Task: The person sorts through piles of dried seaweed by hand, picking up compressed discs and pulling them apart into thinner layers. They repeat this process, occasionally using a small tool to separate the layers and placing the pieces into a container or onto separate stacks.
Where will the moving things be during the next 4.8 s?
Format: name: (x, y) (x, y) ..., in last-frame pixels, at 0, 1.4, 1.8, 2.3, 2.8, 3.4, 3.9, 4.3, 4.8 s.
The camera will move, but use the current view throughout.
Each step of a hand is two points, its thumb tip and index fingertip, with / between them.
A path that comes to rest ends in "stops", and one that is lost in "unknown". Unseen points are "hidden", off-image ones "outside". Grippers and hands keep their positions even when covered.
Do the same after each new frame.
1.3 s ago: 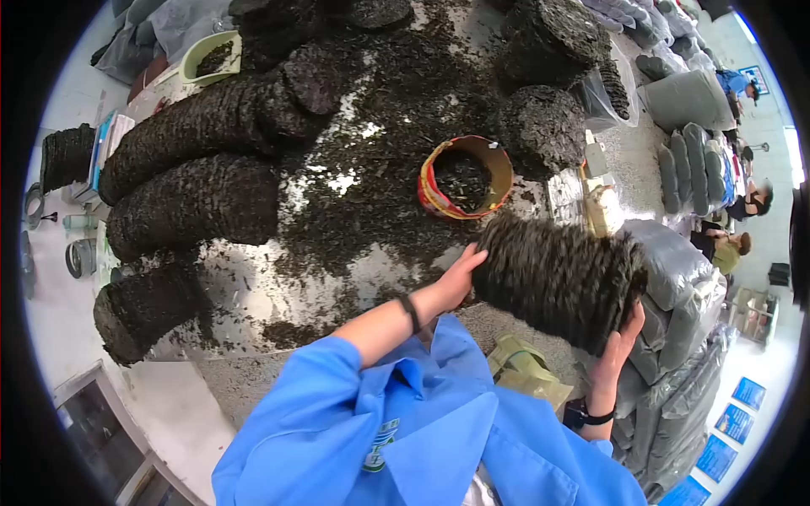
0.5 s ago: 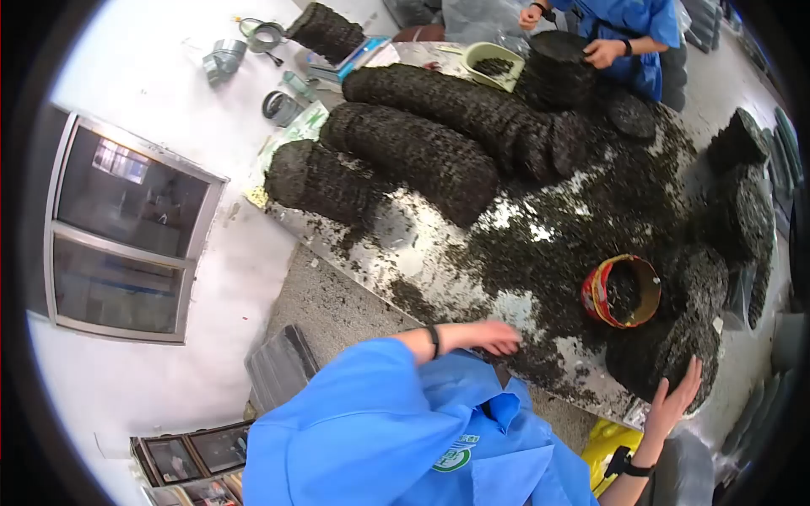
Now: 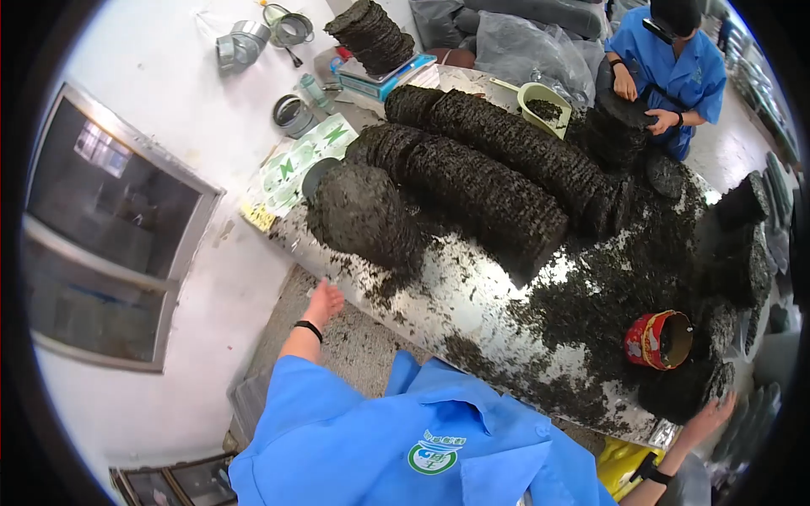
stack of seaweed discs: (363, 218) (494, 294) (510, 289) stops
dried seaweed disc: hidden (498, 282) (508, 276) (629, 276) (624, 284) (626, 314) (649, 326) (660, 328) (678, 346)
left hand: (323, 277)/(337, 286) (467, 289)/(456, 244) (493, 241)/(504, 238) (474, 305)/(453, 268) (468, 286)/(444, 260) (543, 290)/(550, 289) (532, 276)/(531, 270) (643, 324)/(649, 329) (651, 364)/(657, 360)
right hand: (717, 398)/(732, 389) (507, 315)/(549, 264) (505, 324)/(531, 274) (621, 303)/(617, 293) (627, 307)/(625, 302) (643, 333)/(636, 320) (657, 348)/(658, 337) (660, 348)/(665, 337) (669, 365)/(666, 362)

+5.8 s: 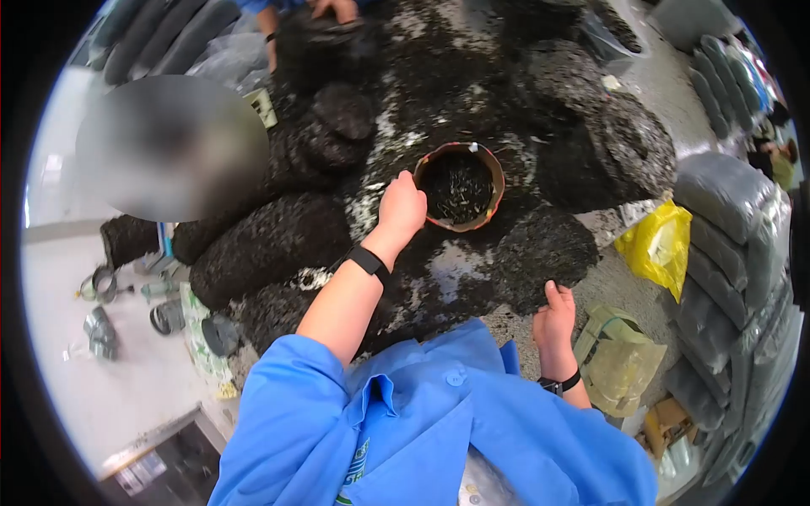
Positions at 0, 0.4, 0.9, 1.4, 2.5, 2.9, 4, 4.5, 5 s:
red cardboard tub: (459, 187) (429, 202) stops
dried seaweed disc: (542, 258) (503, 210) hidden hidden hidden hidden hidden hidden hidden
dried seaweed disc: hidden hidden (276, 333) (249, 341) (275, 340) (340, 260) hidden hidden hidden
dried seaweed disc: hidden hidden hidden hidden hidden hidden (275, 355) (389, 296) (361, 325)
left hand: (411, 191)/(409, 184) (293, 295)/(282, 275) (262, 355)/(244, 338) (225, 340)/(232, 328) (256, 339)/(250, 334) (283, 352)/(244, 340) (248, 344)/(244, 325) (287, 352)/(252, 336) (257, 345)/(258, 332)
right hand: (550, 283)/(552, 277) (513, 246)/(513, 242) (303, 358)/(270, 336) (284, 374)/(243, 335) (308, 366)/(263, 340) (355, 290)/(363, 269) (311, 387)/(278, 361) (408, 316)/(403, 306) (370, 358)/(372, 322)

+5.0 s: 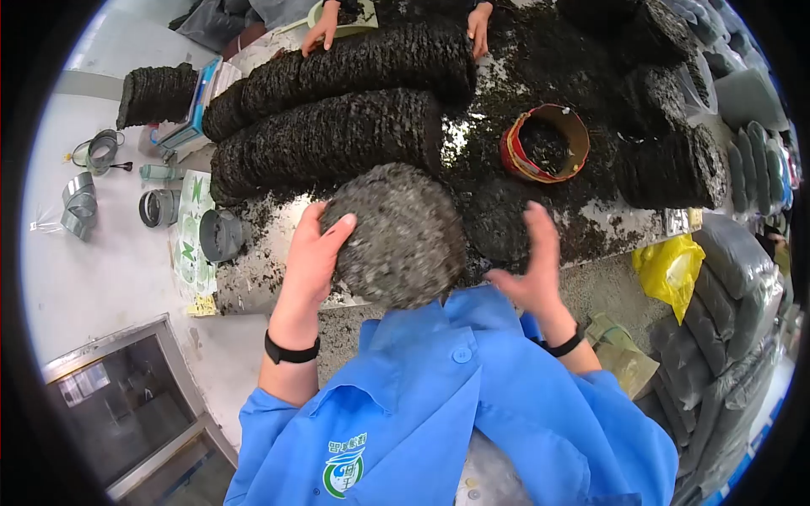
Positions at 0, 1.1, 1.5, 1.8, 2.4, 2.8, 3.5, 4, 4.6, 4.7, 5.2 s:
dried seaweed disc: (394, 234) (492, 231) (492, 231) hidden hidden hidden hidden hidden hidden hidden hidden
dried seaweed disc: hidden (385, 233) (391, 230) (429, 200) (486, 219) (488, 206) (531, 179) (502, 217) (502, 217) (502, 217) hidden
dried seaweed disc: hidden hidden hidden hidden hidden hidden hidden (387, 234) (386, 236) (387, 240) (508, 203)
left hand: (352, 215)/(347, 203) (316, 236)/(337, 213) (336, 251)/(348, 222) (353, 251)/(352, 225) (336, 232)/(344, 222) (433, 231)/(430, 218) (512, 240)/(502, 230) (491, 233)/(486, 232) (367, 256)/(319, 240) (365, 251)/(328, 239) (371, 260)/(326, 239)
right hand: (495, 265)/(522, 219) (402, 307)/(397, 235) (380, 309)/(389, 221) (451, 244)/(456, 210) (521, 262)/(520, 242) (513, 283)/(499, 261) (523, 234)/(530, 230) (561, 260)/(538, 200) (453, 285)/(434, 219) (429, 296)/(396, 230) (540, 216)/(538, 216)

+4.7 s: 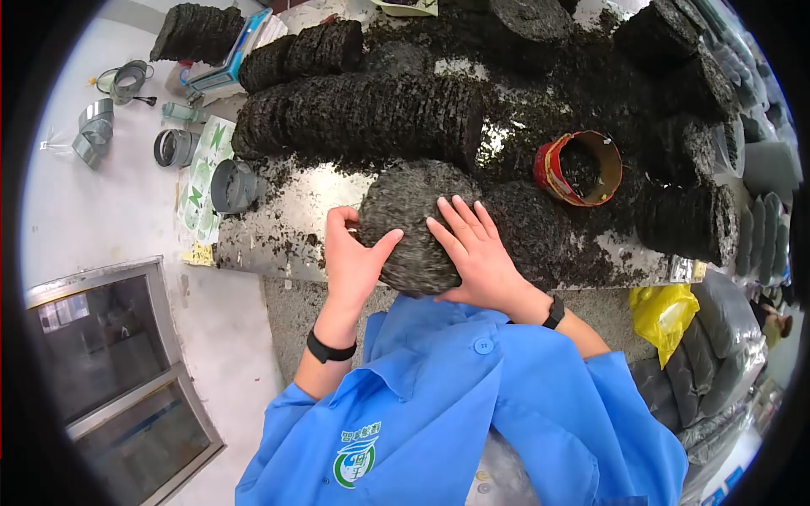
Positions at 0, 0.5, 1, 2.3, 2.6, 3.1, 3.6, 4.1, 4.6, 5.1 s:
dried seaweed disc: (419, 226) (540, 216) (523, 230) hidden hidden hidden hidden hidden hidden hidden
dried seaweed disc: hidden (417, 224) (418, 231) (525, 226) hidden hidden hidden hidden hidden hidden
dried seaweed disc: hidden hidden hidden (431, 229) (541, 209) (528, 234) hidden hidden hidden hidden
dried seaweed disc: hidden hidden hidden hidden (419, 225) (421, 224) (532, 225) stops
left hand: (396, 233)/(358, 212) (396, 242)/(353, 212) (379, 214)/(366, 206) (357, 213)/(378, 211) (401, 246)/(359, 204) (398, 235)/(358, 200) (394, 246)/(354, 219) (397, 247)/(358, 220) (396, 245)/(357, 215) (386, 211)/(388, 215)
right hand: (448, 290)/(434, 219) (568, 235)/(566, 235) (468, 282)/(449, 245) (468, 271)/(460, 232) (572, 240)/(565, 225) (443, 287)/(449, 222) (553, 246)/(572, 233) (418, 279)/(416, 271) (532, 194)/(532, 194) (469, 274)/(452, 247)

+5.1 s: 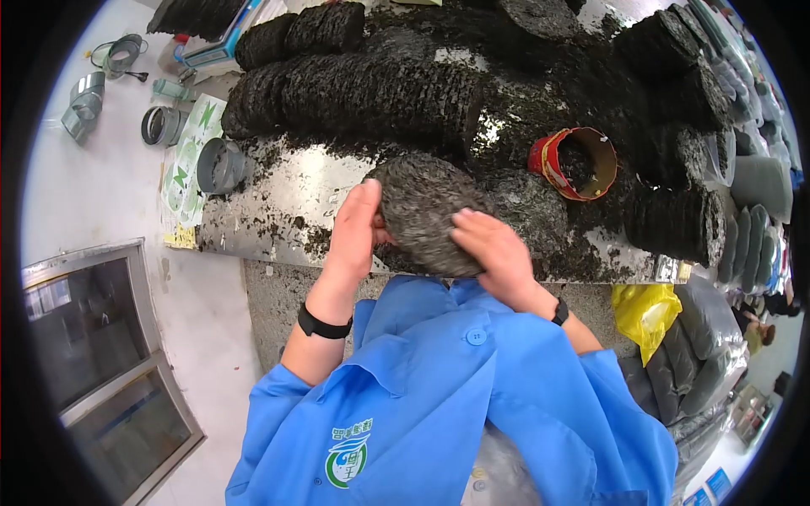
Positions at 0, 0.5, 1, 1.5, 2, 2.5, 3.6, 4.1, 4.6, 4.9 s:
dried seaweed disc: (430, 215) (526, 215) (532, 209) hidden hidden hidden hidden hidden hidden hidden
dried seaweed disc: hidden (420, 214) (475, 223) (529, 212) (529, 212) hidden hidden hidden hidden hidden
dried seaweed disc: hidden hidden hidden (422, 212) (443, 209) (531, 213) hidden hidden hidden hidden
dried seaweed disc: hidden hidden hidden hidden hidden hidden (459, 220) (542, 212) (542, 212) hidden
dried seaweed disc: hidden hidden hidden hidden hidden hidden hidden (418, 216) (477, 202) (537, 211)
left hand: (388, 189)/(388, 195) (389, 218)/(358, 202) (396, 208)/(368, 187) (403, 224)/(364, 190) (388, 209)/(366, 188) (375, 198)/(370, 202) (377, 202)/(380, 198) (398, 228)/(365, 195) (393, 215)/(359, 187) (390, 222)/(359, 197)
right hand: (468, 259)/(454, 230) (540, 249)/(575, 217) (512, 252)/(516, 224) (488, 276)/(503, 235) (482, 255)/(487, 213) (472, 286)/(483, 229) (481, 265)/(491, 232) (431, 289)/(430, 234) (506, 252)/(517, 226) (506, 257)/(532, 216)

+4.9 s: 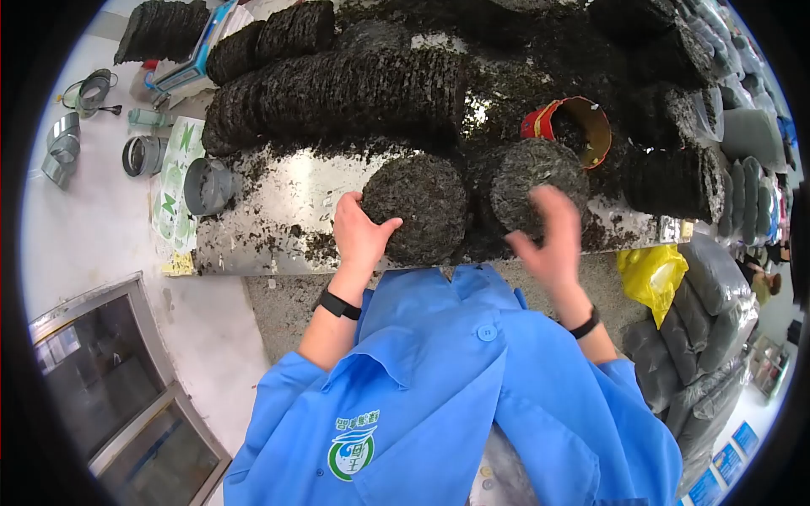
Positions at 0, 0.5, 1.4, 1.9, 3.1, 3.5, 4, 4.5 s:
dried seaweed disc: (414, 207) (467, 195) (546, 183) (547, 177) hidden hidden hidden hidden
dried seaweed disc: hidden hidden (416, 207) (456, 205) (535, 174) stops
left hand: (391, 217)/(355, 196) (368, 192)/(367, 189) (400, 220)/(363, 198) (367, 187)/(378, 188) (397, 216)/(370, 200) (366, 199)/(367, 201) (409, 215)/(408, 211) (598, 107)/(599, 93)
right hand: (515, 237)/(537, 192) (493, 226)/(491, 198) (575, 207)/(588, 189) (493, 232)/(493, 201) (440, 277)/(435, 225) (436, 261)/(435, 208) (428, 261)/(429, 211) (430, 262)/(427, 220)

